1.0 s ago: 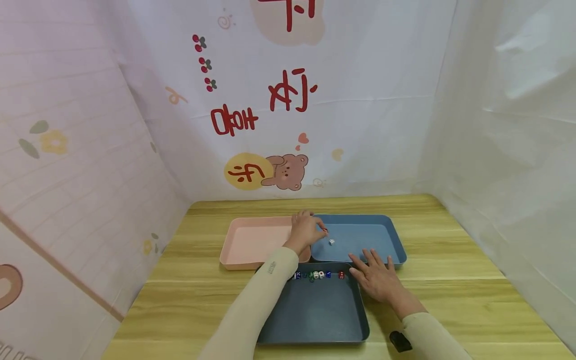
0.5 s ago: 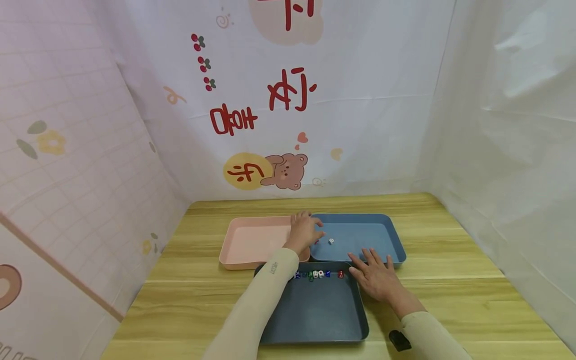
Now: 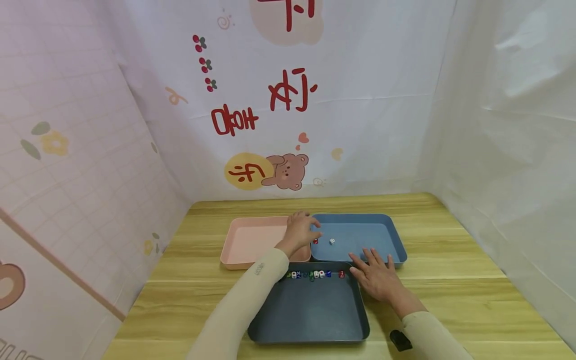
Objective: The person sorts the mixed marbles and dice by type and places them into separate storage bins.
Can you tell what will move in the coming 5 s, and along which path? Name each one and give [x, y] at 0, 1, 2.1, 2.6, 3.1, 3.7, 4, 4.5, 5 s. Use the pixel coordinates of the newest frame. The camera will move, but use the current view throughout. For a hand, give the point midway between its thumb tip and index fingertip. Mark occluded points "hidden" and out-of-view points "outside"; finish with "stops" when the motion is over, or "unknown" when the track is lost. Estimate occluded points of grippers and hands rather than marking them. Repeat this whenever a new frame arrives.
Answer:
yellow-green marble: [288, 275] [288, 275] [288, 275] [288, 275] [288, 276] [288, 275] [286, 269] [280, 238] [273, 222]
left hand: [323, 231] [293, 248] [285, 273] [288, 277] [288, 279] [288, 279] [286, 271] [280, 239] [275, 224]

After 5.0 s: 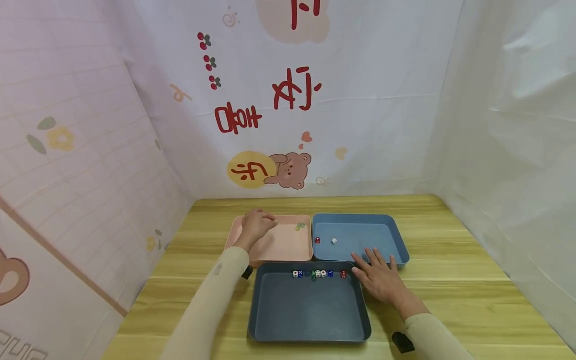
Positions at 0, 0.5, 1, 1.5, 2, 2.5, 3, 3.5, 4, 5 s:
yellow-green marble: [276, 221] [275, 226] [299, 228] stops
left hand: [277, 223] [277, 228] [274, 225] [276, 224] [282, 229] [289, 243] [290, 268] [293, 277] [297, 279] [295, 268]

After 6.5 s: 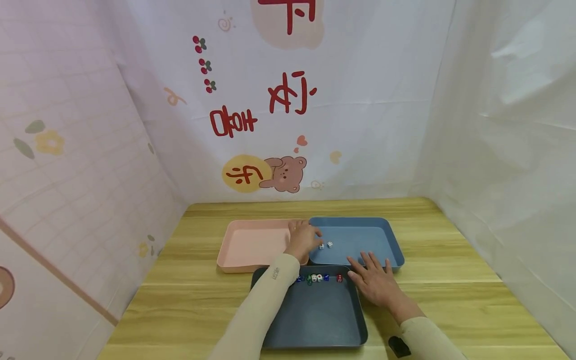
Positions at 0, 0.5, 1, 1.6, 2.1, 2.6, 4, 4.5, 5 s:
left hand: [324, 240] [316, 236] [315, 239] [301, 256] [297, 276] [298, 282] [299, 283] [299, 280] [297, 270]

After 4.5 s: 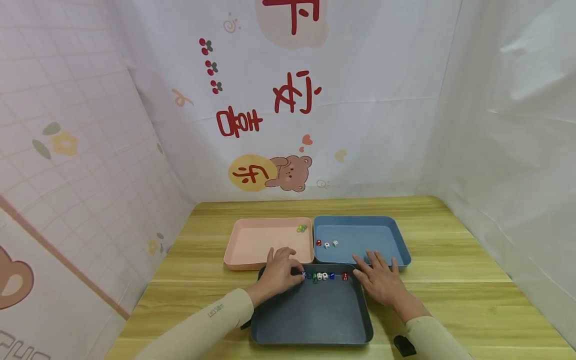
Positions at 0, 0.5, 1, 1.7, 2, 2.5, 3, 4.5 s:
blue die: [304, 275] [301, 266] [304, 256] [327, 229] [331, 220] [329, 226] [331, 231] [331, 231]
left hand: [304, 278] [302, 268] [305, 258] [328, 231] [333, 222] [332, 226] [323, 223] [304, 270]

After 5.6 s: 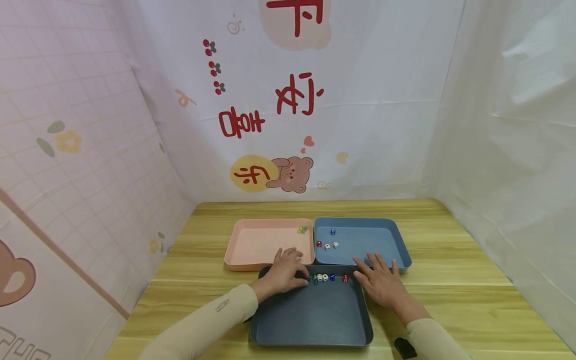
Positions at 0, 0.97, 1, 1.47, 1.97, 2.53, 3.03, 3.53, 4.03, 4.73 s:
blue marble: [310, 278] [309, 278] [309, 278] [307, 276] [303, 269] [295, 260] [284, 247] [275, 235] [269, 224] [264, 232]
left hand: [308, 283] [308, 281] [308, 281] [306, 279] [303, 273] [295, 262] [286, 250] [276, 237] [270, 226] [264, 225]

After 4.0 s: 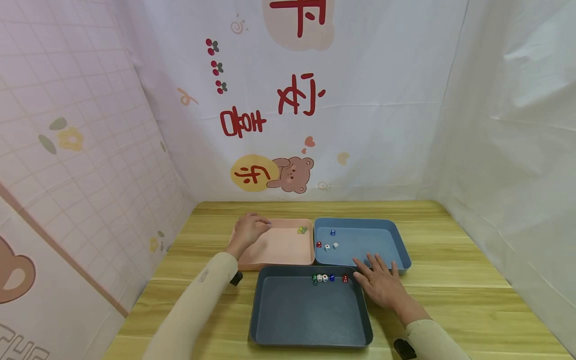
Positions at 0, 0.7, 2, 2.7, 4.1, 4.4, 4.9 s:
left hand: [270, 226] [264, 224] [274, 224] [281, 229] [292, 241] [297, 244] [297, 246]

